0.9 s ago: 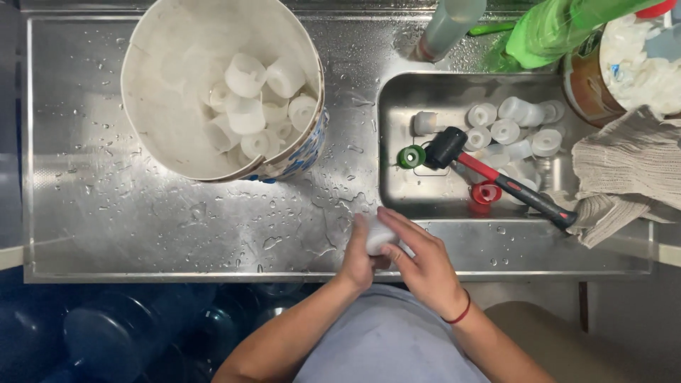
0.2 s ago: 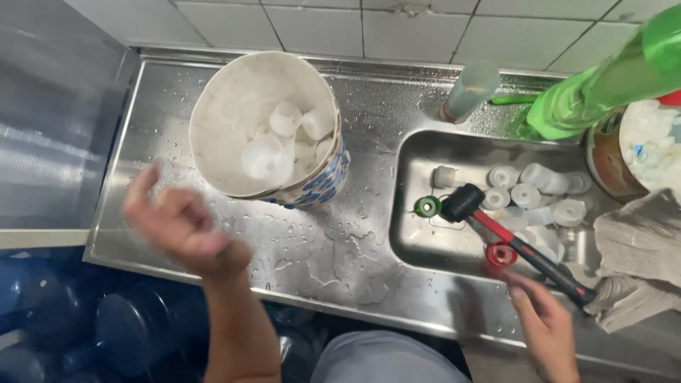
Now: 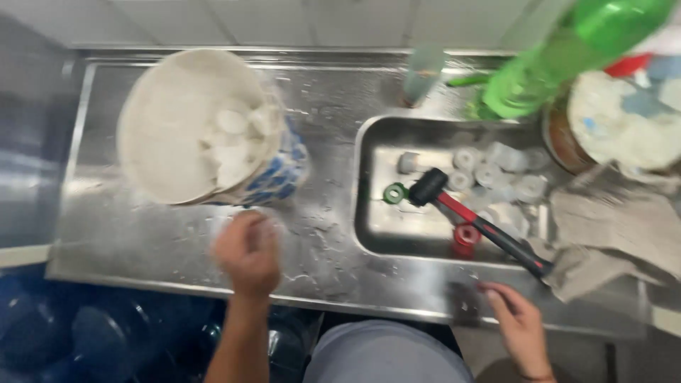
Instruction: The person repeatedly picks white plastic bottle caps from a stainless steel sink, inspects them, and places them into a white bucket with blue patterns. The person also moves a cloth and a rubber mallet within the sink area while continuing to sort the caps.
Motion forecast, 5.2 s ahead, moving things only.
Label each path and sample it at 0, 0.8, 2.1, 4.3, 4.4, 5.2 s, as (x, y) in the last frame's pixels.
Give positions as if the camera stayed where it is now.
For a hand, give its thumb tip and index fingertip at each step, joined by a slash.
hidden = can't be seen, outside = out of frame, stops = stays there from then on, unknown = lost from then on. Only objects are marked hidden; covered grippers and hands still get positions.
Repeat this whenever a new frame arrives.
white plastic bottle cap: (410, 163) (414, 168) (397, 276) hidden hidden hidden
left hand: (268, 230)/(271, 222) (424, 184)/(404, 163) (389, 254)/(394, 268) unknown
right hand: (489, 295)/(480, 288) (648, 203)/(649, 196) (636, 155)/(639, 147) (493, 270)/(483, 262) (500, 226)/(493, 220) (597, 175)/(579, 170)

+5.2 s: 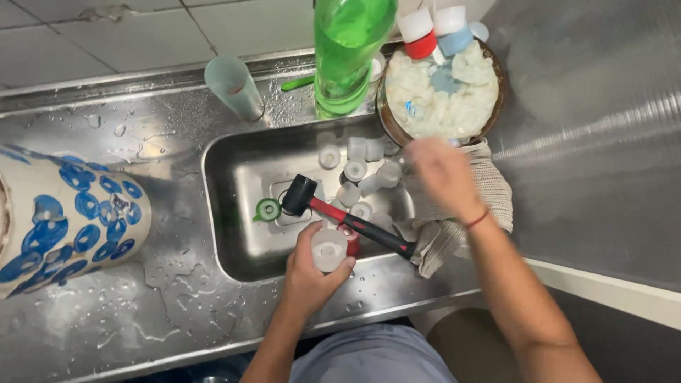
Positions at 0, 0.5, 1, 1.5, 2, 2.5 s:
white plastic bottle cap: (329, 249) (304, 230) (310, 229) stops
green plastic bottle cap: (267, 210) (267, 210) (265, 208) (258, 229) (250, 287) (238, 293)
left hand: (349, 263)/(320, 225) (319, 239)/(296, 220) (274, 231)/(272, 210) (257, 238)/(254, 243) (230, 277)/(255, 275) (240, 269)/(260, 285)
right hand: (417, 160)/(406, 157) (460, 99)/(459, 96) (463, 130)/(476, 128) (483, 164)/(480, 160) (458, 129)/(456, 120) (250, 307)/(255, 285)

